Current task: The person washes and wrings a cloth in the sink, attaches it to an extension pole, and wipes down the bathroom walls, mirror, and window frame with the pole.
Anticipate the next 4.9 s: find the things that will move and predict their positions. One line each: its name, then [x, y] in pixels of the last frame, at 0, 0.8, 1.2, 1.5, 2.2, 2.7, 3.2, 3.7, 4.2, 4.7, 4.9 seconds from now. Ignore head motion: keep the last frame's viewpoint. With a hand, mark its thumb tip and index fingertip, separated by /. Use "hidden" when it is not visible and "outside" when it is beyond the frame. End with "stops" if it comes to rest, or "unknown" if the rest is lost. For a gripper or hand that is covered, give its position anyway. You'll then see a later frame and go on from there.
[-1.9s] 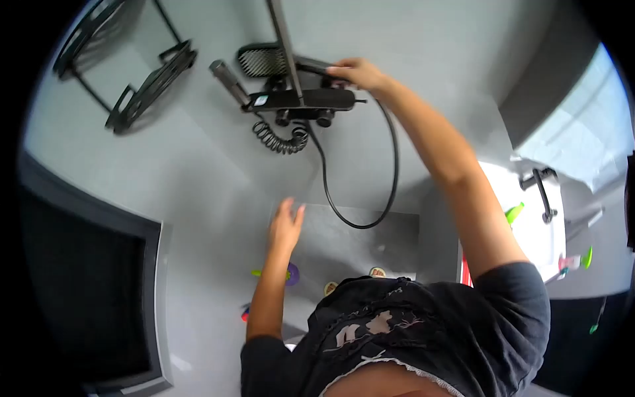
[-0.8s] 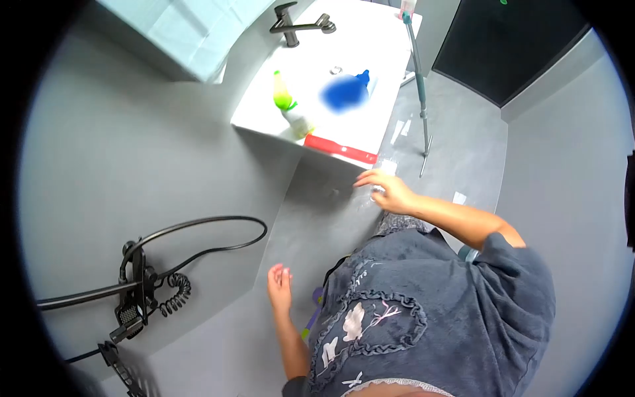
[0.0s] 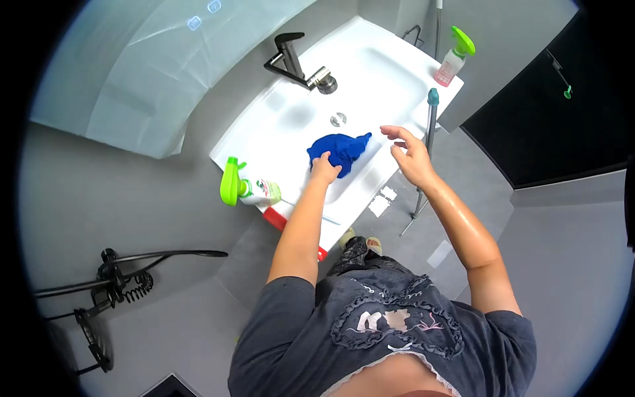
blue cloth: [338, 152] [343, 126] [337, 130] [336, 117] [343, 131] [337, 122] [327, 126] [341, 129] [334, 128] [354, 70] [379, 71]
left hand: [341, 168]/[328, 151] [310, 107]/[312, 106] [304, 103]/[312, 99] [305, 105]/[305, 106] [321, 100]/[330, 100] [329, 125]/[321, 124] [297, 96]/[297, 98] [325, 96]/[337, 93] [309, 103]/[316, 103] [340, 57]/[354, 49] [369, 55]/[383, 51]
right hand: [395, 149]/[383, 130] [292, 25]/[292, 24] [338, 96]/[332, 99] [342, 76]/[334, 80] [324, 90]/[329, 94] [334, 74]/[331, 78] [337, 92]/[333, 94] [320, 100]/[329, 96] [327, 90]/[320, 102] [344, 56]/[353, 54] [370, 58]/[374, 53]

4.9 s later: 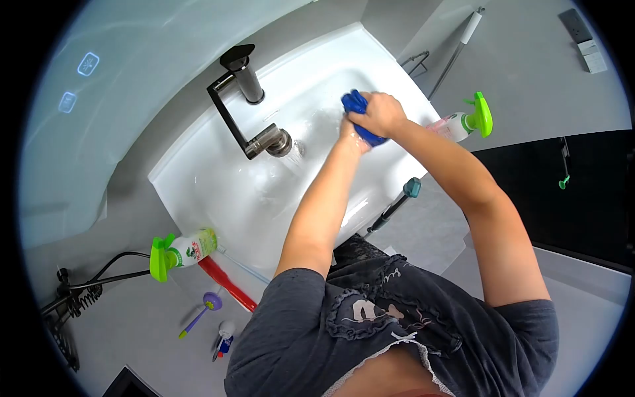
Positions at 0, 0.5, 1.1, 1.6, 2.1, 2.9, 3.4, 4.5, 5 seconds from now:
blue cloth: [361, 116] [344, 174] [283, 170] [279, 175] [286, 177] [280, 162] [282, 172] [299, 165] [286, 179]
left hand: [354, 101]/[374, 100] [330, 160]/[342, 165] [258, 148]/[285, 142] [267, 150]/[279, 146] [271, 148]/[272, 147] [289, 168]/[281, 158] [254, 158]/[250, 153] [280, 162]/[287, 163] [264, 162]/[276, 162]
right hand: [352, 117]/[360, 106] [327, 175]/[333, 163] [278, 180]/[275, 169] [274, 167]/[281, 162] [281, 142]/[279, 144] [292, 155]/[289, 147] [298, 157]/[301, 148] [294, 139]/[299, 137] [307, 176]/[308, 164]

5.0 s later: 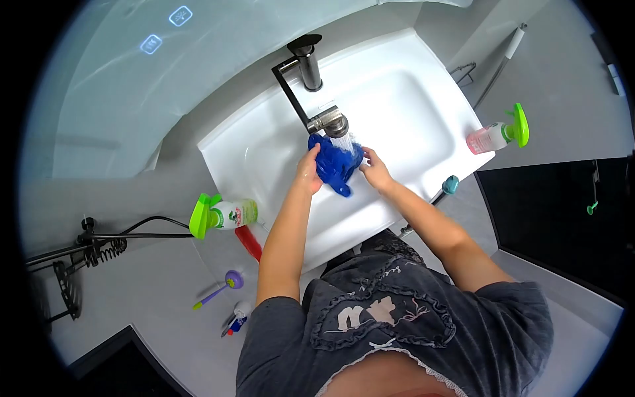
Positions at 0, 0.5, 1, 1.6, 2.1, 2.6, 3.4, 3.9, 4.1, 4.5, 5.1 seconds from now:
blue cloth: [335, 164] [330, 149] [347, 153] [337, 163] [321, 164] [315, 161] [348, 164] [347, 152] [344, 148] [349, 144] [342, 155]
left hand: [317, 144]/[328, 146] [306, 147]/[303, 155] [334, 135]/[345, 135] [324, 144]/[316, 132] [268, 139]/[256, 118] [261, 136]/[245, 108] [338, 140]/[350, 139] [336, 156]/[325, 151] [339, 170]/[321, 144] [333, 143]/[327, 132] [333, 159]/[328, 134]
right hand: [355, 165]/[357, 154] [343, 142]/[345, 133] [337, 123]/[347, 125] [347, 157]/[351, 152] [374, 156]/[384, 158] [332, 162]/[338, 152] [339, 130]/[348, 127] [355, 119]/[362, 128] [360, 117]/[365, 125] [382, 116]/[382, 122] [333, 66]/[316, 41]

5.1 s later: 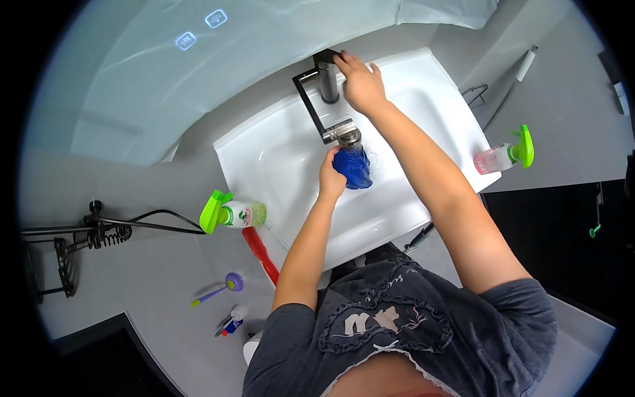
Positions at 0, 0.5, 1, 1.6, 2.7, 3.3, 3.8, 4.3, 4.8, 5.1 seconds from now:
blue cloth: [353, 167] [352, 198] [337, 197] [331, 188] [327, 194] [349, 184] [325, 186] [332, 189] [327, 210] [341, 208]
left hand: [344, 170]/[341, 145] [355, 207]/[366, 193] [324, 193]/[324, 183] [336, 193]/[335, 196] [298, 181]/[306, 177] [369, 167]/[363, 181] [328, 171]/[339, 177] [317, 194]/[297, 158] [309, 179]/[314, 183] [342, 173]/[338, 191]
right hand: [350, 80]/[336, 56] [352, 165]/[332, 180] [350, 169]/[349, 177] [322, 228]/[321, 223] [349, 167]/[356, 171] [322, 244]/[321, 243] [317, 216]/[316, 209] [356, 173]/[345, 175] [324, 198]/[346, 199] [305, 271]/[306, 264]

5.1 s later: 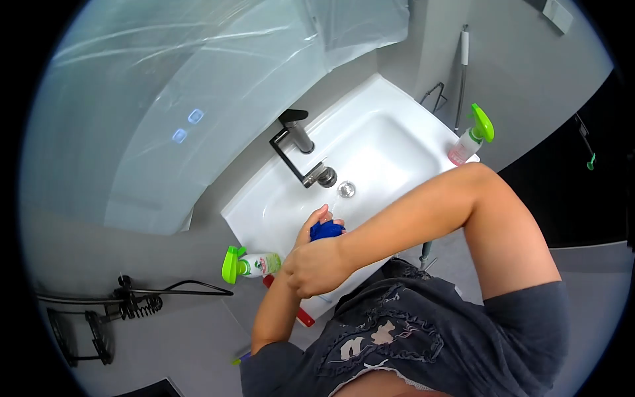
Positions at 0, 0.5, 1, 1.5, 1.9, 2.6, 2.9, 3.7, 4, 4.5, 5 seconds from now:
blue cloth: [325, 231] [339, 227] [358, 234] [336, 315] outside outside outside outside outside outside outside
metal squeegee pole with teal grip: [427, 248] [427, 248] [427, 248] [427, 248] [427, 248] [418, 259] [381, 314] outside outside hidden hidden
left hand: [320, 205]/[322, 220] [357, 198]/[355, 213] [376, 211]/[370, 222] [327, 304]/[335, 291] outside outside outside outside outside outside outside
right hand: [309, 287]/[309, 282] [332, 274]/[330, 273] [353, 277]/[350, 273] [352, 331]/[355, 325] [387, 330]/[384, 310] [414, 222]/[413, 213] [369, 289]/[375, 289] outside outside unknown

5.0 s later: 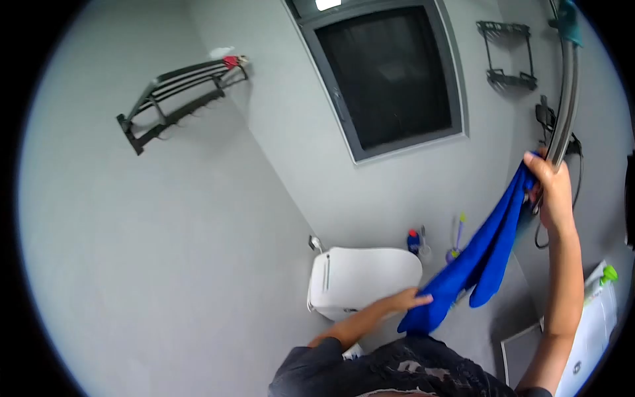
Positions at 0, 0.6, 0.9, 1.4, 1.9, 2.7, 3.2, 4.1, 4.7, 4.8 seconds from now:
blue cloth: [476, 258] [452, 235] [460, 187] [496, 256] [486, 266] [452, 294] [466, 265] [480, 306] [466, 277] [458, 273]
metal squeegee pole with teal grip: [531, 208] [508, 269] [467, 268] [488, 268] [464, 247] [452, 232] [440, 193] [417, 191] [483, 232] [476, 233]
left hand: [430, 300]/[425, 299] [453, 166]/[445, 168] [488, 154]/[475, 154] [471, 295]/[482, 287] [481, 177]/[480, 188] [398, 45]/[414, 49] [466, 201]/[472, 203] [444, 142]/[434, 146] [522, 168]/[514, 164] [521, 174]/[507, 153]
right hand: [526, 152]/[532, 168] [512, 223]/[520, 223] [461, 270]/[481, 258] [485, 229]/[488, 230] [470, 259]/[475, 251] [455, 295]/[461, 284] [463, 286]/[477, 262] [486, 319]/[495, 312] [479, 223]/[484, 203] [472, 207]/[476, 199]

